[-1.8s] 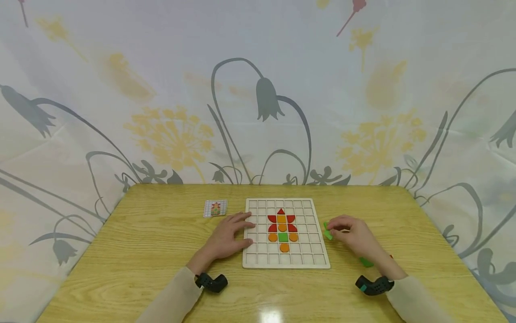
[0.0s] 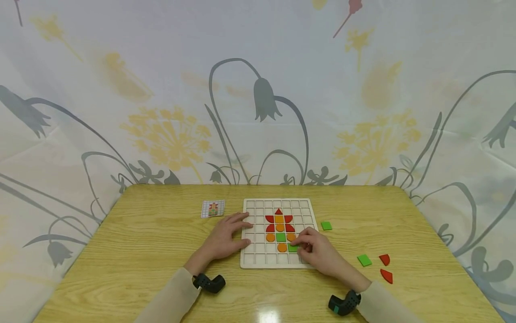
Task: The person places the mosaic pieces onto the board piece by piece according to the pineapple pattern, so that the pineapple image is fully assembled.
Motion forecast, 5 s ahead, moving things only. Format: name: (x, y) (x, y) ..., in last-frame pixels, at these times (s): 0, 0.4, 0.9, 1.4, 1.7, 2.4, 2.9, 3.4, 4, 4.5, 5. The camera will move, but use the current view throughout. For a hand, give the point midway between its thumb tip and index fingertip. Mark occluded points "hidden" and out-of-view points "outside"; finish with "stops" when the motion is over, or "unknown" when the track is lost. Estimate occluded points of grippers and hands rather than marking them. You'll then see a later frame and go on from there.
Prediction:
green square tile: (326, 226) (326, 226) (326, 226) (326, 226) (327, 227) (328, 226) (314, 227) (286, 238) (273, 247) stops
right hand: (296, 248) (299, 242) (323, 222) (324, 224) (324, 226) (325, 225) (312, 226) (284, 239) (271, 249) (270, 249) (289, 239)

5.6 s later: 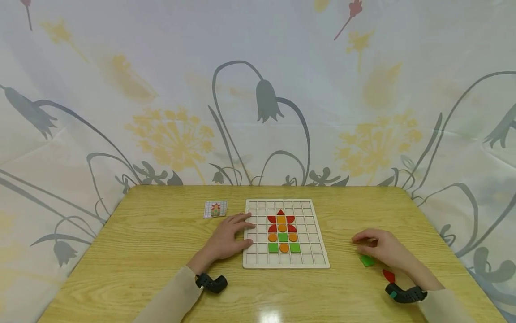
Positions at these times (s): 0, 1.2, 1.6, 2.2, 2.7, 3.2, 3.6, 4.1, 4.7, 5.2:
green square tile: (368, 260) (363, 254) (355, 244) (319, 245) (301, 247) (292, 252) (287, 257) stops
right hand: (353, 242) (361, 251) (356, 241) (322, 244) (305, 246) (294, 252) (289, 257) (289, 260) (308, 249) (354, 241)

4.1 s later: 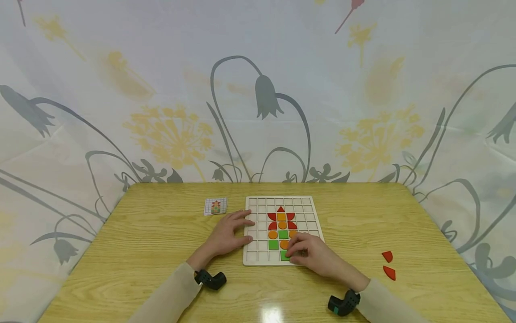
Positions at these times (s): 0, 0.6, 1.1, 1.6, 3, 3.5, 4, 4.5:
red quarter-circle tile: (387, 257) (387, 257) (387, 257) (387, 257) (368, 243) (327, 242) (301, 251) (298, 253)
right hand: (289, 257) (309, 246) (354, 238) (381, 247) (365, 243) (325, 240) (302, 247) (301, 250)

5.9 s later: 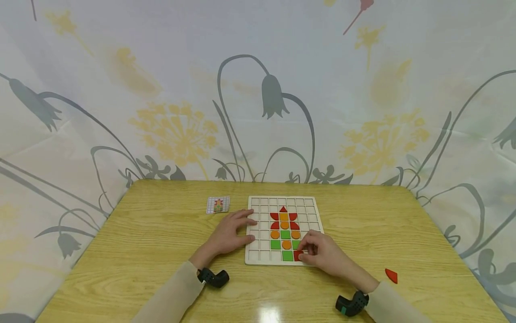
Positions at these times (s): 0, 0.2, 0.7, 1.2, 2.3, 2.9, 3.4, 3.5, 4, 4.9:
red quarter-circle tile: (392, 275) (392, 275) (392, 275) (392, 275) (385, 268) (382, 266) (379, 262) (379, 261) (380, 257) (310, 247)
right hand: (300, 253) (299, 254) (315, 245) (368, 252) (380, 265) (380, 264) (376, 261) (375, 262) (373, 257) (309, 243)

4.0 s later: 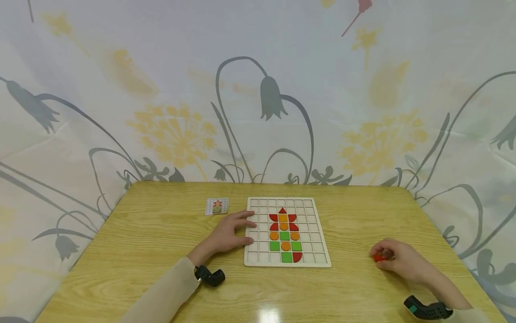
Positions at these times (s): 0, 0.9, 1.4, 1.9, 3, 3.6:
red quarter-circle tile: (379, 257) (309, 248) (288, 244) (278, 252) (275, 256) (276, 257)
right hand: (372, 258) (308, 244) (288, 242) (278, 246) (275, 255) unknown

